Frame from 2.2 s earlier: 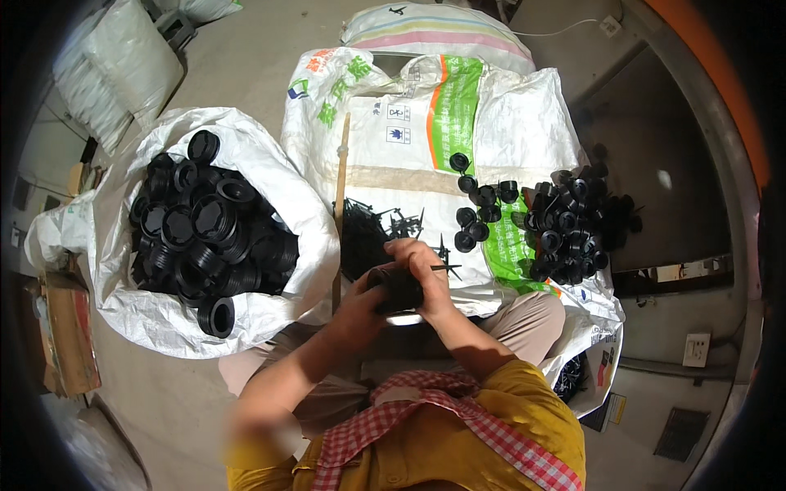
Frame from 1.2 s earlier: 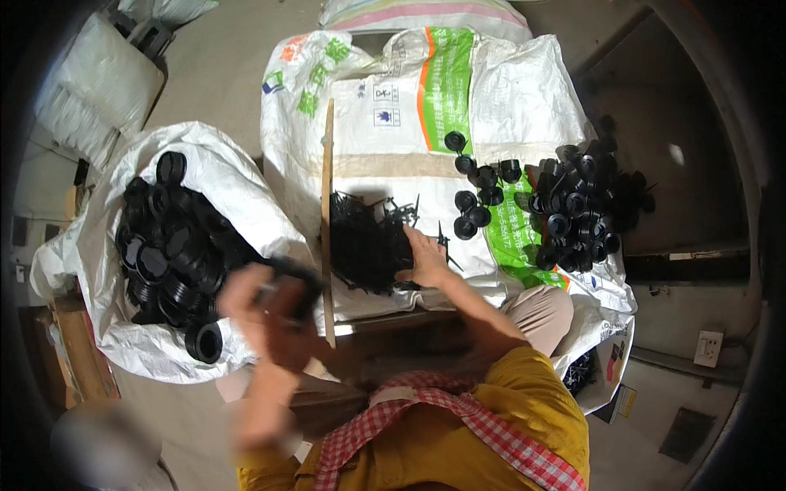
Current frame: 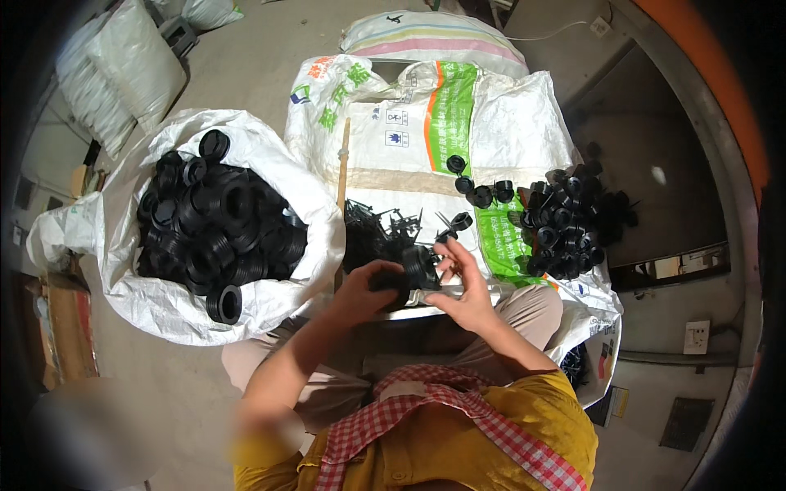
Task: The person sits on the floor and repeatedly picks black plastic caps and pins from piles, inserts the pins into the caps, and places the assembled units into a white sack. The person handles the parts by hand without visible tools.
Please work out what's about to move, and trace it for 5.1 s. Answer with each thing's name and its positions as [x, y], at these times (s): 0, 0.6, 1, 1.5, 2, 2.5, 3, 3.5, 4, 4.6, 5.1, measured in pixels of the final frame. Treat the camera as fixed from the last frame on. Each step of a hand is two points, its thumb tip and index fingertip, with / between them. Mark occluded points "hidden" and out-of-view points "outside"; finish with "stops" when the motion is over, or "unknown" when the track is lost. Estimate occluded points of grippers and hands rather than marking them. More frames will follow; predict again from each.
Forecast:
black plastic cap: [389, 287] [411, 324] [395, 295] [391, 299] hidden hidden hidden hidden hidden hidden hidden
black plastic cap: [420, 266] [454, 352] [453, 322] hidden hidden hidden hidden hidden hidden hidden hidden
black plastic pin: hidden [431, 309] [482, 282] hidden hidden hidden hidden hidden hidden hidden hidden
black plastic cap: hidden hidden hidden hidden hidden hidden hidden [458, 225] [450, 261] [394, 295] [400, 312]
left hand: [402, 296]/[405, 272] [402, 330]/[418, 322] [397, 306]/[400, 271] [395, 310]/[406, 286] [259, 219]/[249, 167] [217, 187]/[206, 151] [243, 341]/[233, 330] [395, 316]/[406, 293] [382, 296]/[390, 274] [402, 286]/[410, 274] [397, 310]/[405, 296]
right hand: [432, 293]/[427, 265] [432, 333]/[432, 353] [465, 288]/[455, 305] [417, 251]/[422, 225] [286, 148]/[285, 148] [298, 113]/[294, 104] [377, 196]/[374, 197] [460, 237]/[465, 223] [455, 271]/[453, 260] [421, 288]/[412, 260] [425, 324]/[428, 322]

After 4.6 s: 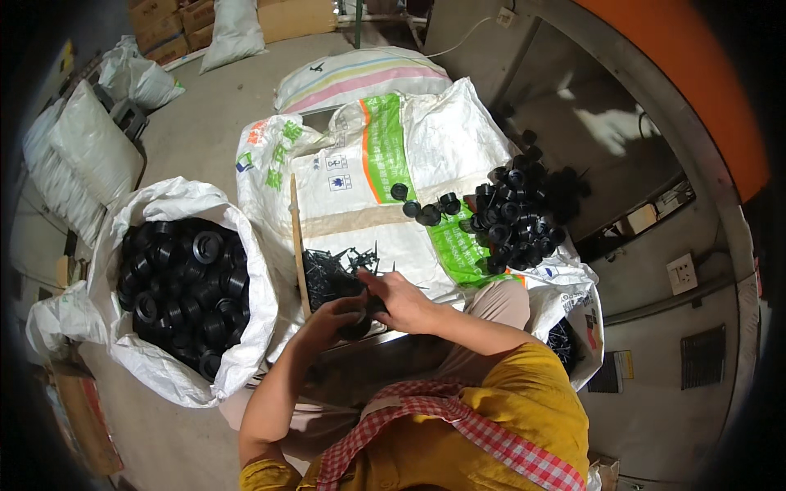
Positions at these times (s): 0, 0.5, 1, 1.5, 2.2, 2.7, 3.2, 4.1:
bunch of black plastic caps: [516, 218] [516, 218] [516, 218] [474, 212] [471, 226] [455, 221] stops
black plastic pin: hidden [385, 311] [372, 275] hidden hidden hidden hidden hidden
left hand: [359, 315]/[366, 302] [358, 337]/[362, 323] [358, 332]/[352, 304] [231, 306]/[192, 287] [372, 353]/[373, 340] [373, 352]/[374, 344] [375, 352]/[376, 344] [387, 353]/[383, 337]
right hand: [377, 312]/[360, 289] [388, 343]/[391, 342] [349, 285]/[346, 275] [442, 236]/[450, 220] [504, 237]/[518, 231] [553, 198]/[569, 186] [432, 174]/[438, 165] [390, 251]/[378, 246]

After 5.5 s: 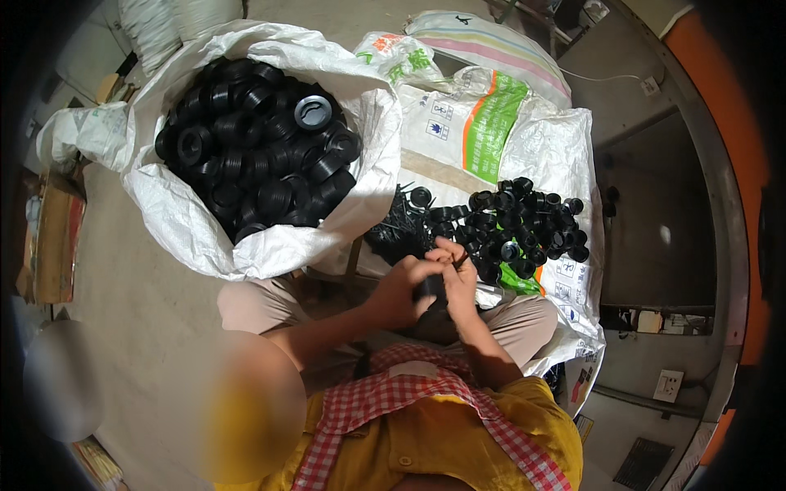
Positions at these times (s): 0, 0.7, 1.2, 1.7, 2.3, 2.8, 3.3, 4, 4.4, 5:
black plastic cap: hidden [440, 227] [424, 256] [417, 314] [417, 289] [428, 275] hidden hidden hidden hidden
black plastic cap: hidden hidden [455, 237] [452, 330] [501, 332] hidden hidden hidden hidden hidden
black plastic pin: hidden hidden hidden [452, 294] [508, 295] [455, 248] hidden hidden hidden hidden
black plastic cap: hidden hidden hidden hidden hidden hidden [420, 203] [419, 280] [408, 302] [417, 270]
left hand: [429, 304]/[444, 270] [428, 291]/[438, 271] [437, 254]/[426, 232] [424, 308]/[435, 293] [412, 296]/[424, 271] [421, 296]/[436, 272] [372, 258]/[362, 225] [416, 284]/[421, 266] [413, 301]/[428, 290] [416, 289]/[433, 277]
right hand: [445, 257]/[440, 244] [451, 222]/[450, 210] [470, 241]/[466, 235] [440, 315]/[438, 316] [497, 309]/[493, 314] [442, 257]/[439, 240] [424, 208]/[430, 204] [434, 294]/[440, 283] [472, 337]/[468, 345] [425, 244]/[433, 227]

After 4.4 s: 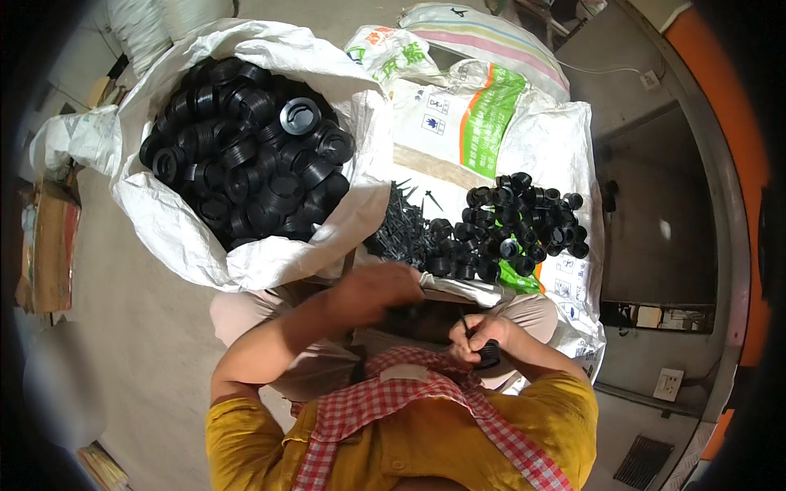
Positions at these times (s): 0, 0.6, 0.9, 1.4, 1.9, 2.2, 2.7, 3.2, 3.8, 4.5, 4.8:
black plastic cap: [403, 307] [412, 274] hidden hidden hidden hidden hidden hidden hidden hidden hidden
black plastic cap: hidden hidden [435, 233] [478, 195] [403, 277] [417, 333] [410, 281] hidden hidden hidden hidden
black plastic pin: hidden hidden hidden hidden [435, 290] [442, 320] [451, 258] hidden hidden hidden hidden
black plastic cap: hidden hidden hidden hidden hidden hidden hidden [439, 263] [411, 253] [398, 292] [409, 313]
left hand: [409, 305]/[424, 294] [411, 294]/[428, 283] [286, 190]/[261, 135] [416, 250]/[409, 208] [407, 281]/[413, 261] [406, 317]/[425, 310] [417, 297]/[427, 272] [289, 177]/[257, 127] [410, 241]/[411, 225] [401, 294]/[413, 268] [411, 314]/[424, 296]
right hand: [470, 339]/[466, 346] [420, 241]/[428, 224] [439, 231]/[437, 214] [488, 200]/[491, 193] [421, 293]/[423, 279] [449, 342]/[449, 355] [433, 252]/[427, 240] [447, 277]/[443, 260] [417, 272]/[430, 230] [427, 301]/[430, 295] [422, 318]/[426, 315]

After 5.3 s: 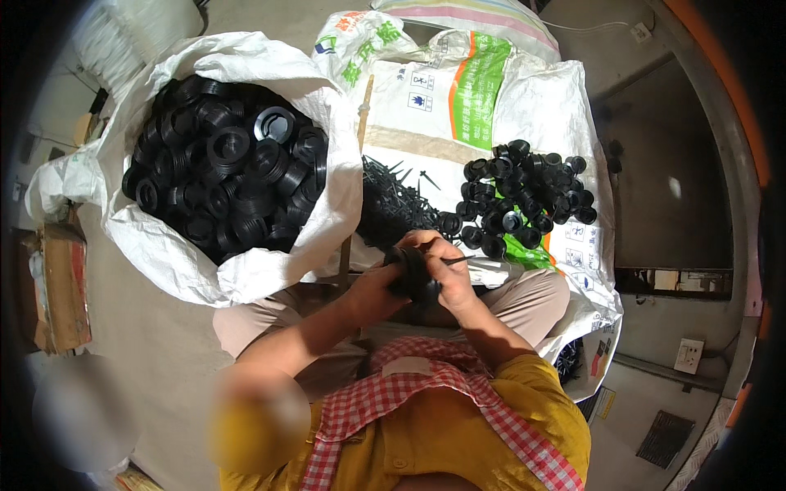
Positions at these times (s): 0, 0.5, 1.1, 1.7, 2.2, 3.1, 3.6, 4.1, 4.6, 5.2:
black plastic cap: [410, 273] [315, 247] hidden hidden hidden hidden hidden hidden hidden hidden
black plastic cap: hidden hidden [401, 233] [408, 316] [402, 266] hidden hidden hidden hidden hidden
black plastic pin: hidden hidden hidden [442, 280] [442, 239] hidden hidden hidden hidden hidden
black plastic cap: hidden hidden hidden hidden hidden [423, 225] [394, 273] [419, 273] [299, 242] hidden
black plastic pin: hidden hidden hidden hidden hidden hidden [428, 274] [461, 250] hidden hidden
left hand: [413, 300]/[418, 270] [337, 258]/[322, 220] [406, 236]/[394, 216] [409, 302]/[427, 290] [410, 282]/[414, 255] [409, 250]/[398, 223] [395, 277]/[406, 261] [416, 287]/[419, 256] [327, 247]/[309, 227] [408, 247]/[402, 212]
right hand: [426, 262]/[425, 265] [404, 236]/[428, 209] [408, 259]/[411, 257] [431, 321]/[434, 322] [420, 232]/[412, 225] [420, 246]/[427, 239] [419, 279]/[421, 273] [443, 248]/[438, 257] [455, 241]/[462, 207] [448, 245]/[446, 236]

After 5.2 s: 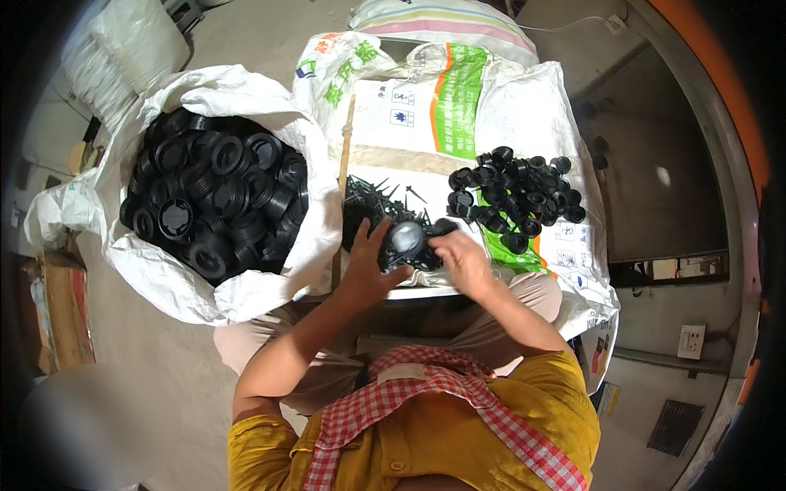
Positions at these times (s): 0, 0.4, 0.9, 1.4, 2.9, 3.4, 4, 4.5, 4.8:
black plastic cap: [408, 239] [390, 278] [404, 284] [257, 224] hidden hidden hidden hidden hidden
black plastic pin: hidden [421, 282] [443, 250] hidden hidden hidden hidden hidden hidden
black plastic cap: hidden hidden hidden hidden [355, 273] [398, 267] hidden hidden hidden
black plastic pin: hidden hidden hidden hidden [468, 312] [432, 246] hidden hidden hidden
black plastic cap: hidden hidden hidden hidden hidden hidden [461, 206] [419, 229] [390, 255]
left hand: [397, 261]/[388, 228] [393, 280]/[401, 263] [395, 279]/[400, 249] [283, 226]/[255, 187] [372, 294]/[385, 262] [396, 289]/[412, 258] [356, 293]/[361, 268] [401, 266]/[384, 232] [398, 281]/[400, 262]
right hand: [438, 257]/[435, 248] [416, 288]/[415, 280] [429, 252]/[422, 264] [430, 241]/[449, 207] [471, 321]/[465, 339] [407, 246]/[398, 231] [462, 207]/[482, 201] [405, 238]/[423, 224] [409, 275]/[413, 242]

